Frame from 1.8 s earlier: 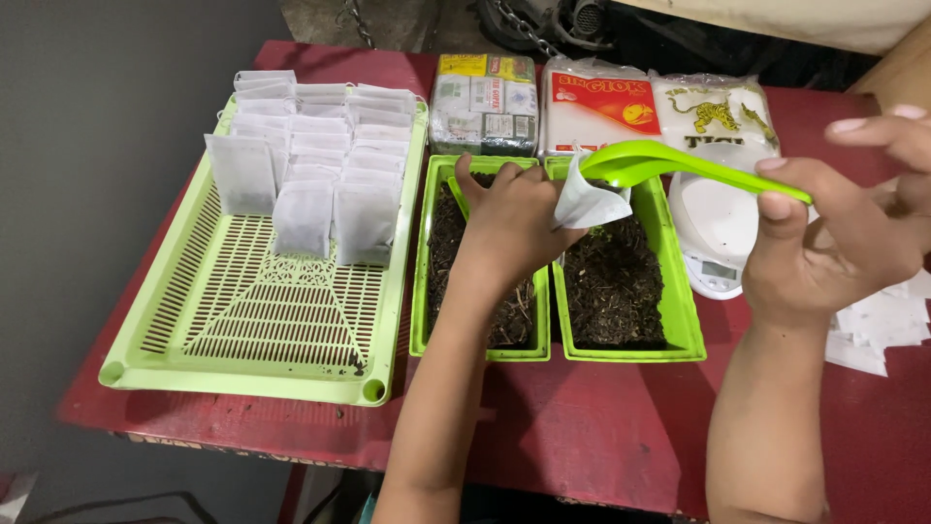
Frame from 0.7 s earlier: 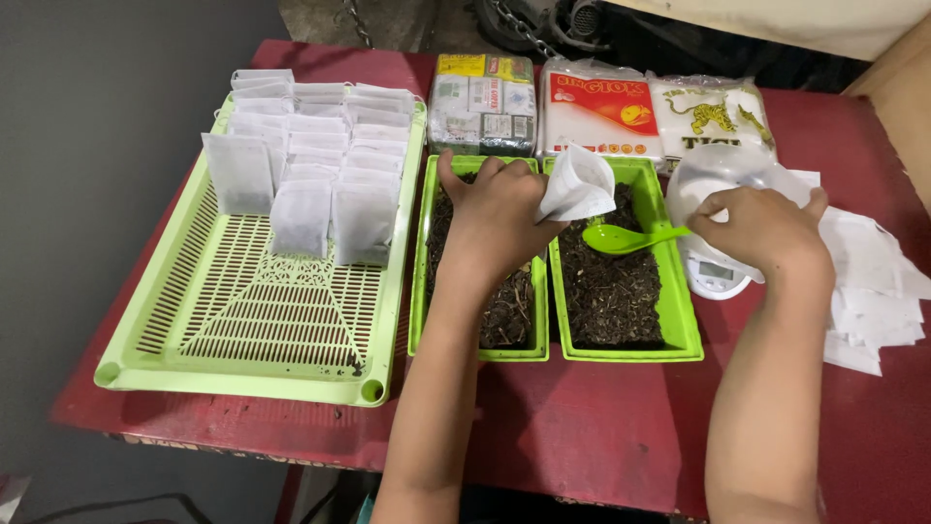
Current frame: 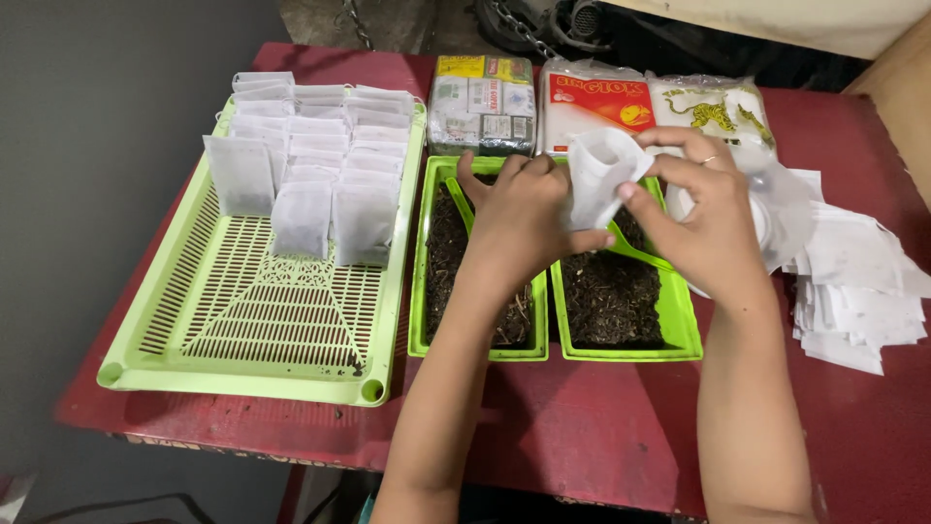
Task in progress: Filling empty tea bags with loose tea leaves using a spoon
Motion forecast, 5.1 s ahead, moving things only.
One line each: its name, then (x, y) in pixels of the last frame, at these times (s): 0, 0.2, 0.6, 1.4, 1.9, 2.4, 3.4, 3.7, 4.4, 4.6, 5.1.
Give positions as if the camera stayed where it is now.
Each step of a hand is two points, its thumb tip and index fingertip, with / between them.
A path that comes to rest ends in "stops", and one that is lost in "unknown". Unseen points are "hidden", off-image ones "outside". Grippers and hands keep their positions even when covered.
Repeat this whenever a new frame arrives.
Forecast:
white tea bag: (604, 178) (616, 180) (621, 180) (645, 143) (643, 157) (636, 157) (646, 177) (632, 160) (636, 168) (620, 170) (607, 168)
left hand: (612, 249)/(564, 196) (597, 252)/(575, 187) (600, 241)/(566, 227) (599, 210)/(596, 210) (605, 217)/(606, 200) (614, 216)/(572, 215) (621, 230)/(612, 214) (626, 214)/(590, 213) (604, 191)/(591, 192) (590, 182)/(569, 195) (566, 168)/(559, 172)
right hand: (622, 184)/(623, 174) (657, 174)/(655, 181) (667, 169)/(666, 166) (643, 188)/(642, 172) (630, 198)/(631, 195) (644, 178)/(647, 160) (627, 195)/(627, 165) (634, 185)/(633, 183) (652, 179)/(651, 161) (647, 175)/(646, 180) (640, 172)/(651, 168)

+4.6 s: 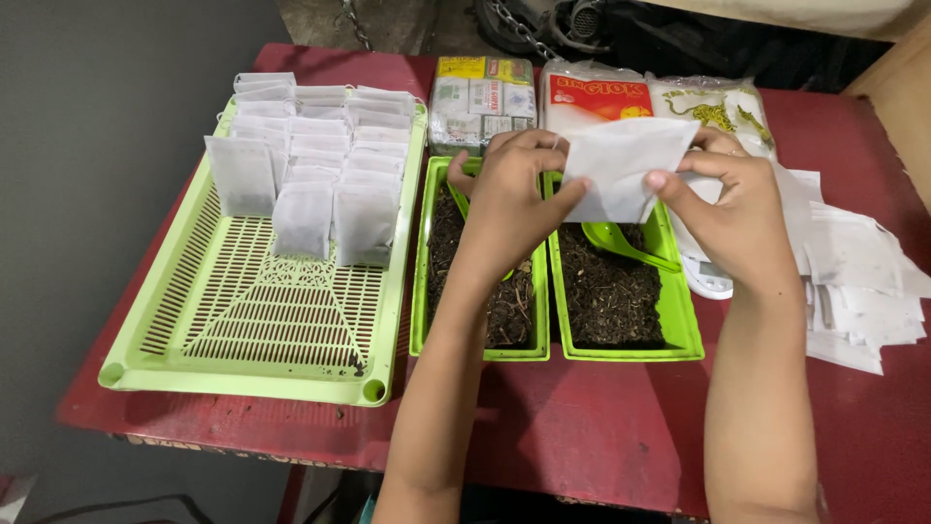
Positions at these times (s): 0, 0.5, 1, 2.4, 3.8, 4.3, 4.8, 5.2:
white tea bag: (623, 170) (609, 168) (599, 158) (775, 160) (746, 159) (746, 159) (744, 159) (757, 167)
left hand: (592, 183)/(571, 195) (568, 168)/(562, 173) (565, 167)/(557, 166) (724, 150)/(735, 162) (693, 148)/(695, 155) (731, 140)/(704, 126) (737, 142)/(709, 129) (730, 153)/(719, 149)
right hand: (649, 176)/(648, 181) (642, 173)/(653, 169) (636, 164)/(643, 164) (802, 175)/(807, 175) (839, 183)/(821, 186) (804, 170)/(799, 156) (785, 172)/(777, 153) (788, 176)/(794, 174)

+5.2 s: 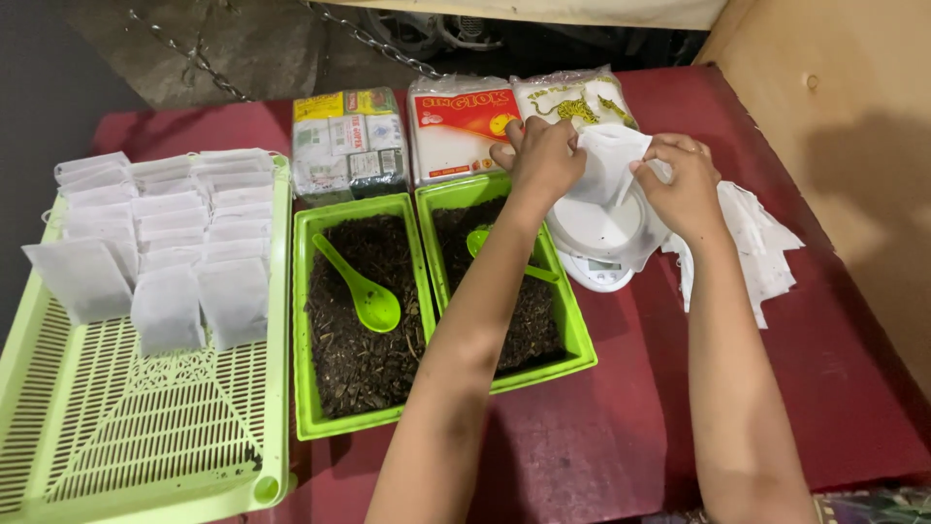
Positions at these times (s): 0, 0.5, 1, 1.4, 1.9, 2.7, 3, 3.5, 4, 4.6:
white tea bag: (607, 163) (570, 149) (388, 155) (228, 190) (102, 272) (92, 301) stops
left hand: (582, 153)/(572, 150) (536, 142)/(532, 144) (339, 158)/(336, 154) (157, 198)/(161, 195) (2, 288)/(2, 292) (17, 313)/outside (83, 271)/(54, 256) (325, 185)/(331, 183) (540, 159)/(536, 157) (687, 196)/(682, 184)
right hand: (635, 167)/(640, 163) (600, 150)/(606, 147) (408, 164)/(417, 158) (239, 201)/(249, 200) (98, 282)/(117, 283) (150, 287)/(133, 270) (171, 265)/(162, 269) (374, 194)/(367, 190) (590, 156)/(585, 150) (712, 209)/(722, 192)

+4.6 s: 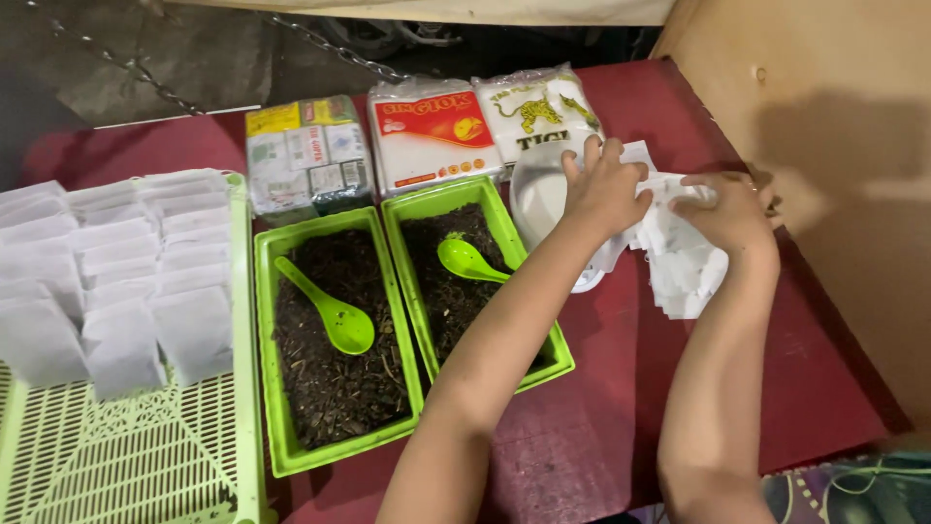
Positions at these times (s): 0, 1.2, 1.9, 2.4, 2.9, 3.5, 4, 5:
white tea bag: (672, 201) (599, 147) (374, 278) (373, 294) (393, 305) (384, 306) (371, 280) (376, 297)
left hand: (649, 194)/(644, 182) (603, 142)/(594, 130) (373, 263)/(379, 257) (323, 291)/(311, 264) (371, 291)/(365, 277) (359, 286)/(380, 261) (321, 281)/(321, 279) (340, 289)/(320, 261)
right hand: (674, 205)/(682, 187) (616, 138)/(623, 128) (374, 254)/(370, 218) (396, 267)/(412, 262) (395, 281)/(412, 282) (391, 273)/(382, 252) (411, 238)/(416, 235) (400, 249)/(401, 239)

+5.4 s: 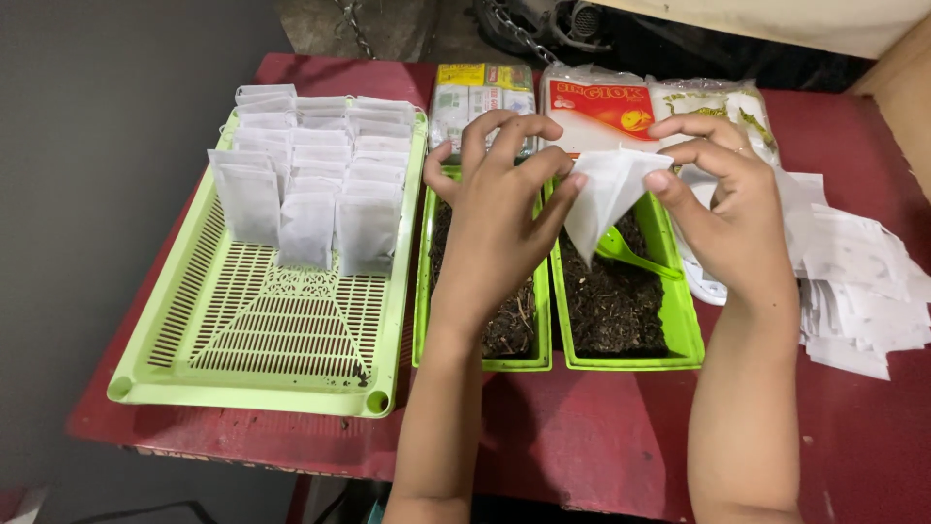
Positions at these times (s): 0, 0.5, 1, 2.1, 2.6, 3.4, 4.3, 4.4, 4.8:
green plastic spoon: (630, 256) (630, 256) (630, 256) (630, 256) (630, 256) (631, 205) (630, 199) (628, 204) (633, 217)
white tea bag: (607, 196) (601, 210) (615, 208) (588, 199) (565, 196) (570, 202) stops
left hand: (581, 180)/(572, 184) (589, 186)/(580, 190) (639, 257)/(616, 185) (554, 227)/(546, 205) (522, 230)/(524, 213) (524, 238)/(523, 212) (536, 232)/(526, 224) stops
right hand: (647, 169)/(649, 175) (637, 188)/(632, 154) (639, 200)/(639, 179) (666, 219)/(665, 155) (652, 282)/(655, 261) (627, 210)/(626, 200) (635, 205)/(652, 213) (630, 215)/(637, 212) (649, 216)/(655, 226)

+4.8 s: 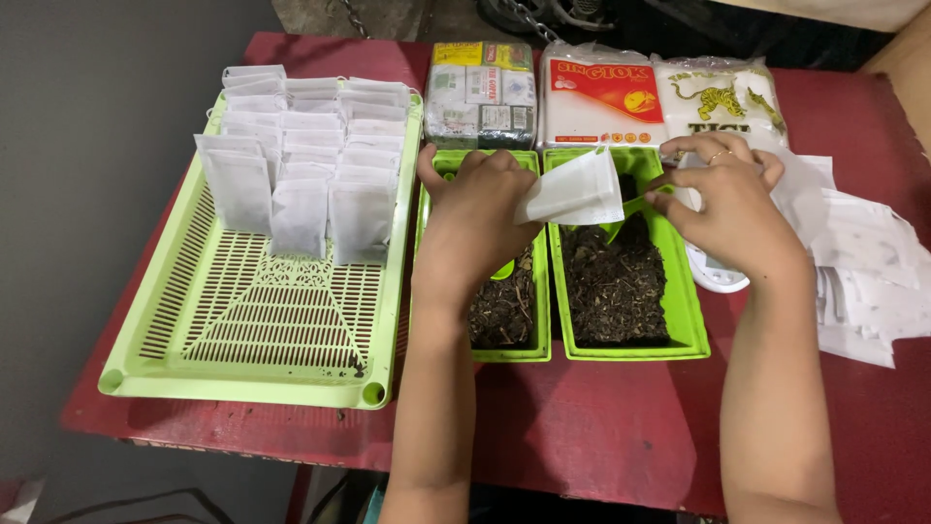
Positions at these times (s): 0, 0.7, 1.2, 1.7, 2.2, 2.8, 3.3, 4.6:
green plastic spoon: (637, 204) (679, 183) (689, 167) (687, 167) (687, 141) (634, 190) (622, 204) (677, 153)
white tea bag: (575, 191) (562, 203) (589, 205) (589, 201) (566, 184) (568, 187) (568, 190) (583, 203)
left hand: (536, 219)/(525, 214) (506, 234)/(508, 223) (553, 250)/(539, 240) (575, 244)/(547, 226) (549, 231)/(525, 222) (551, 231)/(530, 222) (551, 235)/(532, 226) (569, 250)/(542, 239)
right hand: (652, 201)/(659, 212) (732, 152)/(754, 184) (753, 141)/(743, 146) (765, 187)/(746, 155) (748, 135)/(741, 129) (647, 186)/(651, 186) (636, 189)/(640, 200) (762, 175)/(750, 142)

